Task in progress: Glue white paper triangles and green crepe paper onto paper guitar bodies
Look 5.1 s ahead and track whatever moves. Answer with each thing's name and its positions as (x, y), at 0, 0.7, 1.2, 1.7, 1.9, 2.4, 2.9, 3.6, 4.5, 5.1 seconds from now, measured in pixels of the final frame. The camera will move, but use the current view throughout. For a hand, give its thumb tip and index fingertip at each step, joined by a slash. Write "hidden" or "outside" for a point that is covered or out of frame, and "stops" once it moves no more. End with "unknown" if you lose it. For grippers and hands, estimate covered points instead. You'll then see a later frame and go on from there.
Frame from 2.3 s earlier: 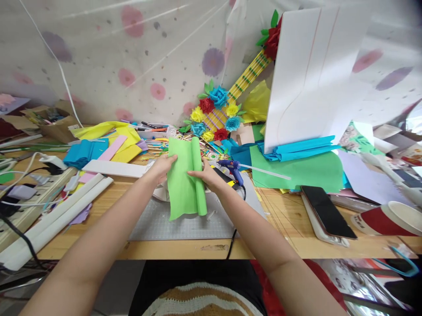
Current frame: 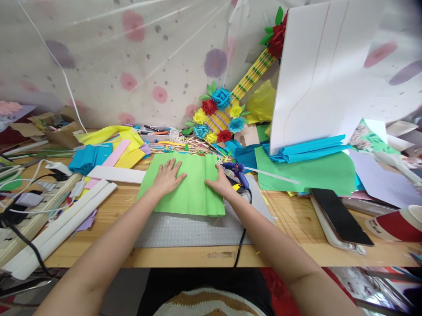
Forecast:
green crepe paper roll: (186, 184) (185, 185) (184, 181) (185, 186) (181, 185) (177, 188) (178, 170) (181, 184) (179, 183) (177, 178)
white guitar-shaped cutout: (132, 176) (132, 176) (132, 176) (132, 176) (132, 176) (132, 176) (118, 173) (127, 175) (127, 175) (121, 166)
left hand: (185, 174)/(180, 163) (185, 174)/(180, 162) (179, 171)/(183, 164) (178, 171)/(177, 163) (185, 181)/(183, 166) (187, 188)/(183, 173) (161, 174)/(162, 156) (178, 180)/(170, 167) (180, 208)/(181, 183) (179, 206)/(176, 179)
right hand: (205, 182)/(216, 165) (204, 182)/(209, 166) (203, 179)/(209, 164) (195, 157)/(187, 134) (189, 154)/(179, 135) (186, 158)/(179, 148) (198, 153)/(203, 144) (197, 170)/(188, 159) (177, 166)/(182, 154) (181, 144)/(182, 146)

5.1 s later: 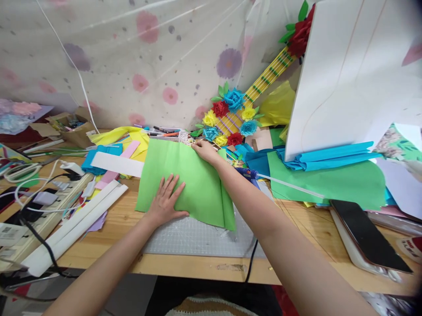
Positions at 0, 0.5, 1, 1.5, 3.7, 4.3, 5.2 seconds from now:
green crepe paper roll: (187, 182) (188, 177) (189, 179) (190, 183) (185, 189) (182, 186) (181, 193)
white guitar-shaped cutout: (132, 168) (135, 149) (137, 149) (138, 152) (148, 161) stops
left hand: (187, 210)/(185, 183) (175, 197)/(144, 177) (169, 200)/(145, 174) (167, 204)/(145, 174) (148, 176)/(146, 173) (198, 198)/(197, 180) (165, 185)/(156, 179)
right hand: (191, 146)/(192, 149) (199, 138)/(198, 147) (195, 143)/(198, 148) (195, 150)/(196, 151) (222, 147)/(216, 133) (209, 148)/(202, 139) (194, 162)/(195, 151)

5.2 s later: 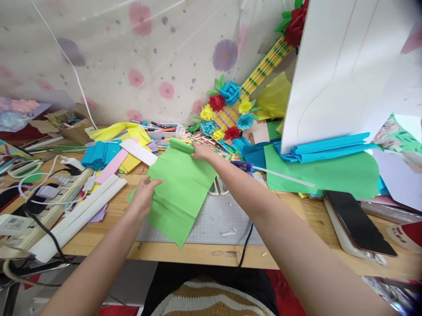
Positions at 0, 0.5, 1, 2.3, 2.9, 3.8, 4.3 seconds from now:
green crepe paper roll: (178, 186) (177, 178) (180, 166) (181, 180) (181, 181) (177, 176) (192, 138)
white guitar-shaped cutout: (146, 156) (146, 148) (159, 130) (171, 132) (166, 132) (161, 127) (110, 153)
left hand: (162, 179)/(154, 173) (151, 176)/(144, 170) (151, 165)/(153, 162) (147, 167)/(150, 165) (151, 165)/(151, 166) (148, 161)/(155, 162) (138, 151)/(142, 143)
right hand: (191, 156)/(192, 146) (183, 151)/(189, 147) (196, 144)/(198, 141) (207, 170)/(208, 158) (204, 170)/(205, 156) (187, 162)/(186, 162) (190, 146)/(187, 140)

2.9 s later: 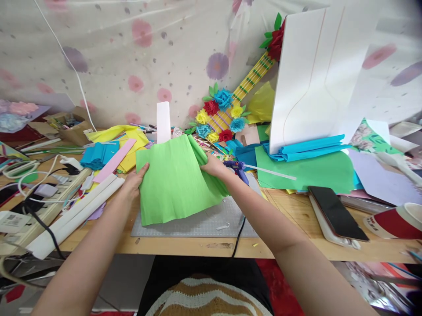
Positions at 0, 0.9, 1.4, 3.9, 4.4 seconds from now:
green crepe paper roll: (178, 179) (174, 174) (188, 138) (182, 172) (181, 170)
white guitar-shaped cutout: (164, 133) (160, 128) (112, 151) (172, 200) (175, 196)
white-handled scissors: (211, 179) (211, 179) (211, 179) (218, 181) (226, 188)
left hand: (149, 164)/(149, 165) (147, 160)/(153, 162) (139, 149)/(142, 143) (184, 170)/(180, 166) (181, 166)/(179, 163)
right hand: (200, 169)/(200, 156) (183, 161)/(183, 161) (186, 145)/(183, 140) (210, 186)/(216, 184) (226, 201)/(230, 190)

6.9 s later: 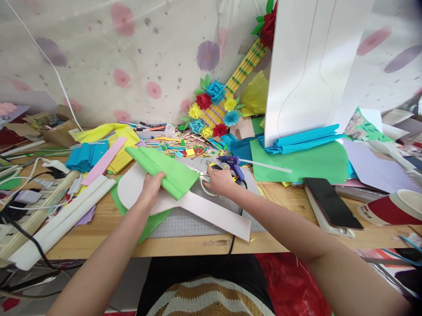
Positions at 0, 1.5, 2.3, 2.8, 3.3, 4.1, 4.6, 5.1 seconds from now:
green crepe paper roll: (166, 171) (164, 173) (162, 173) (161, 173) (160, 172) (159, 172) (159, 172) (150, 174)
white guitar-shaped cutout: (168, 200) (166, 202) (164, 202) (161, 203) (161, 202) (160, 202) (159, 201) (166, 197)
white-handled scissors: (205, 179) (199, 175) (194, 174) (188, 164) (184, 161) (176, 156) (174, 154) (183, 157)
left hand: (166, 174)/(163, 170) (163, 176)/(161, 170) (163, 177)/(160, 170) (161, 178)/(159, 171) (161, 178)/(159, 171) (159, 177)/(157, 171) (158, 177)/(156, 171) (146, 174)/(145, 168)
right hand: (202, 182)/(209, 175) (199, 178)/(202, 170) (195, 171)/(194, 162) (187, 169)/(190, 161) unknown

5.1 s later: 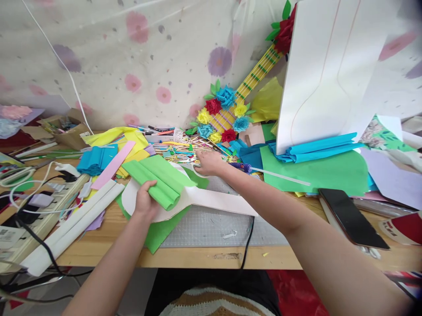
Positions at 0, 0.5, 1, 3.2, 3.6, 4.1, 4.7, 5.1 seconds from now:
green crepe paper roll: (160, 180) (174, 146) (181, 141) hidden (172, 138) (174, 149) (177, 148) (182, 142)
white guitar-shaped cutout: (175, 204) (176, 194) stops
white-handled scissors: (193, 163) (187, 162) (185, 163) (208, 173) stops
left hand: (156, 181)/(155, 174) (169, 139)/(170, 134) (175, 133)/(178, 130) unknown
right hand: (194, 166)/(198, 157) (184, 165)/(188, 160) (176, 162)/(180, 165) (205, 152)/(204, 150) (189, 158)/(190, 144) (190, 159)/(190, 145) (193, 160)/(193, 148) (199, 151)/(195, 145)

